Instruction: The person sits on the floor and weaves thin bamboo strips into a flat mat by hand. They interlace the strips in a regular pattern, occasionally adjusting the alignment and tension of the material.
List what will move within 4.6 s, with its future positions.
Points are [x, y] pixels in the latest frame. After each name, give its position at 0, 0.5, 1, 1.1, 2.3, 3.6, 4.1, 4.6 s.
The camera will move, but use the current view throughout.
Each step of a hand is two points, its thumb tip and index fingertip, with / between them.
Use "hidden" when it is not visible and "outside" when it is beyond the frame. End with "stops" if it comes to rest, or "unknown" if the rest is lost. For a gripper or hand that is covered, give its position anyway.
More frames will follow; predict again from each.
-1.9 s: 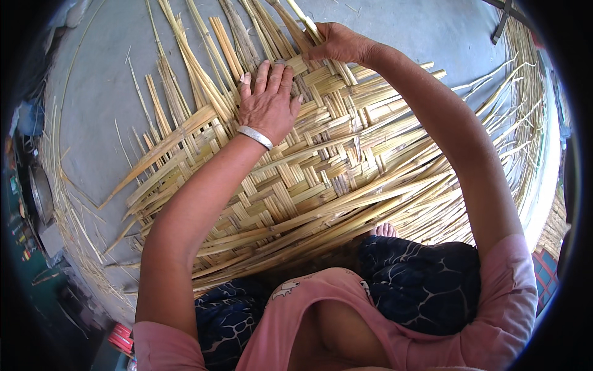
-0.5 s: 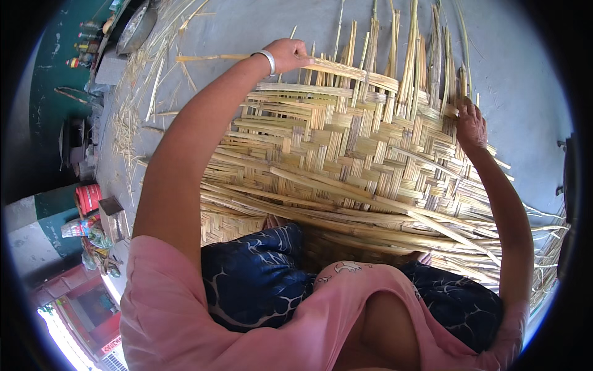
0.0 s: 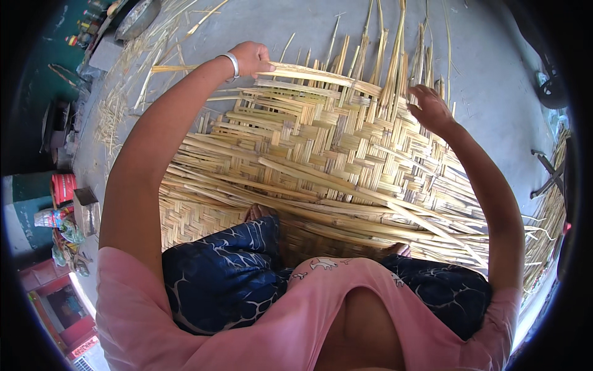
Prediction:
wide flat bamboo weaving strip: [287, 71] [286, 69] [291, 65] [286, 64] [295, 58] [310, 46] [337, 54] [357, 64]
left hand: [272, 69]/[263, 67] [278, 70]/[279, 67] [272, 67]/[280, 61] [267, 67]/[275, 61] [285, 56]/[285, 57] [298, 51]/[296, 52] [304, 39]/[301, 40] [321, 76]/[323, 75]
right hand: [409, 106]/[409, 90] [291, 79]/[295, 76] [288, 69]/[293, 68] [285, 68]/[291, 67] [302, 67]/[299, 65] [308, 49]/[310, 54] [312, 41]/[313, 50] [325, 29]/[324, 36]

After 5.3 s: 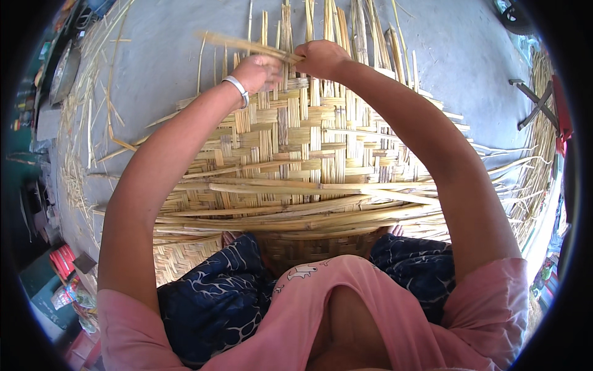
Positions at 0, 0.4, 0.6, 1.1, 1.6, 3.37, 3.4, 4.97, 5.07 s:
wide flat bamboo weaving strip: [289, 58] [307, 47] [312, 46] [299, 57] [276, 72] [278, 79] [280, 79] [294, 82] [294, 82]
left hand: [275, 68]/[280, 64] [289, 55]/[284, 52] [293, 56]/[281, 52] [293, 55]/[284, 53] [256, 78]/[256, 71] [318, 86]/[305, 82] [317, 86]/[306, 82] [351, 47]/[346, 45] [353, 52]/[347, 50]
right hand: [299, 68]/[300, 64] [307, 60]/[308, 64] [308, 59]/[309, 64] [300, 70]/[303, 74] [299, 72]/[298, 67] [342, 57]/[337, 47] [341, 56]/[336, 46] [350, 45]/[353, 46] [352, 46]/[354, 48]

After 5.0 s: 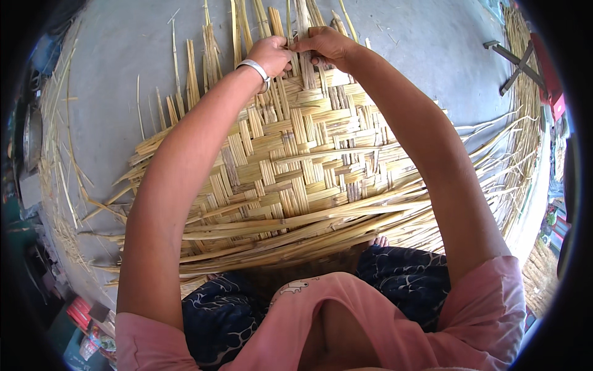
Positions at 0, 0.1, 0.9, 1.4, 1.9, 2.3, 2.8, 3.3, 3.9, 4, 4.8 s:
long thin bamboo strip: [289, 20] [287, 21] [320, 31] [435, 230] [431, 247] [415, 275] [406, 283] [397, 275] [399, 288] [399, 285] [399, 270]
left hand: [292, 51]/[289, 47] [297, 55]/[290, 53] [294, 75]/[293, 70] [290, 90]/[296, 85] [282, 105]/[294, 79] [311, 163]/[307, 170] [318, 164]/[318, 164] [297, 153]/[306, 156] [304, 157]/[310, 160] [298, 151]/[303, 151] [284, 143]/[291, 144]
right hand: [291, 49]/[296, 48] [294, 50]/[298, 50] [309, 68]/[307, 90] [309, 117]/[314, 126] [307, 134]/[311, 140] [295, 143]/[298, 144] [300, 144]/[307, 142] [295, 141]/[302, 140] [298, 147]/[304, 147] [297, 145]/[302, 145] [281, 128]/[283, 126]

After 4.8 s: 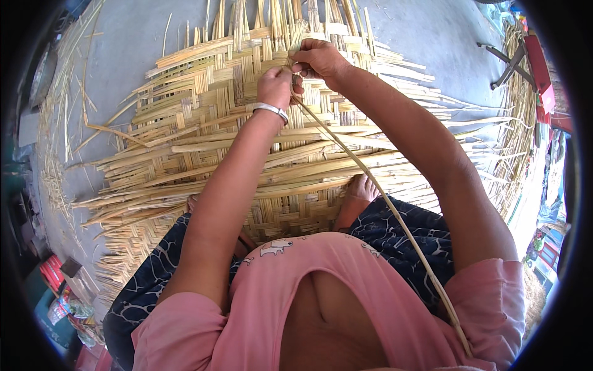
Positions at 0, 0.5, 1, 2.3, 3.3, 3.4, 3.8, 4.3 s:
long thin bamboo strip: [394, 210] [401, 210] [397, 200] [337, 189] [353, 188] [354, 189] [348, 192] [338, 195]
left hand: [288, 69]/[293, 72] [285, 70]/[287, 75] [282, 60]/[285, 64] [251, 61]/[254, 63] [305, 49]/[301, 52] [306, 49]/[304, 50] [303, 53]/[300, 56] [297, 63]/[288, 66]
right hand: [288, 54]/[289, 55] [286, 56]/[290, 58] [288, 48]/[292, 50] [302, 59]/[303, 59] [301, 65]/[304, 64] [299, 65]/[303, 63] [296, 66]/[304, 66] [306, 62]/[304, 60]

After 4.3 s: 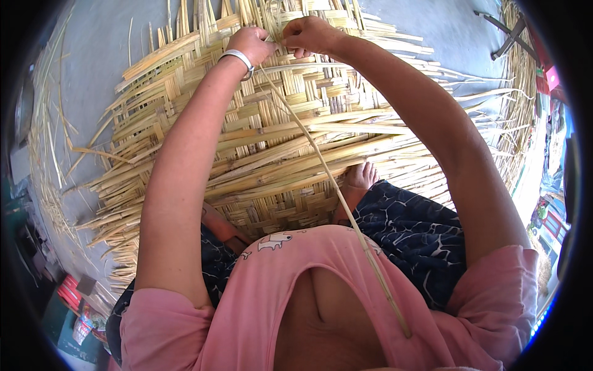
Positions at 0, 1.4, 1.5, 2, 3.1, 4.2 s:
long thin bamboo strip: [335, 185] [344, 180] [343, 183] [343, 189] [343, 184] [349, 179]
left hand: [275, 47]/[266, 51] [277, 39]/[271, 43] [276, 34]/[268, 41] [275, 48]/[272, 53] [275, 46]/[270, 51] [277, 43]/[272, 48]
right hand: [285, 44]/[283, 42] [286, 49]/[284, 49] [281, 45]/[284, 45] [286, 55]/[289, 55] [279, 45]/[281, 42] [285, 39]/[287, 36]

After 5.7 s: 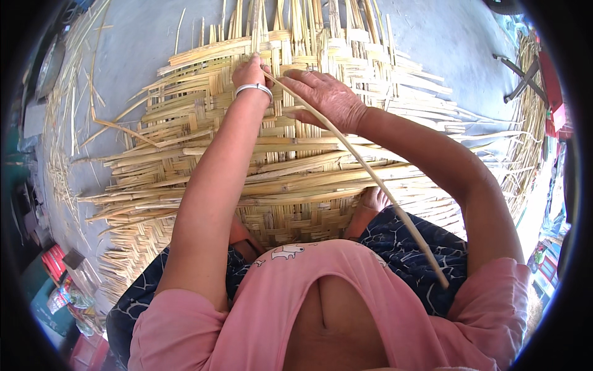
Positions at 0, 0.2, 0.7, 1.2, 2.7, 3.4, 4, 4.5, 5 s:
long thin bamboo strip: [366, 167] [301, 35] [317, 24] [318, 38] hidden hidden hidden hidden hidden
bundle of long bamboo strips: [296, 170] [296, 170] [296, 170] [296, 170] [346, 167] [406, 174] hidden [418, 66] [448, 118]
left hand: [254, 53]/[258, 62] [256, 52]/[259, 62] [214, 43]/[207, 52] [342, 98]/[344, 89] [260, 156]/[253, 117] [254, 165]/[255, 147] outside [183, 38]/[189, 22] [243, 79]/[266, 41]
right hand: [294, 109]/[281, 77] [283, 68]/[283, 57] [321, 21]/[321, 40] [357, 109]/[354, 116] [388, 274]/[384, 267] [354, 326]/[351, 313] [343, 315]/[341, 302] [346, 311]/[342, 303] [328, 296]/[340, 290]

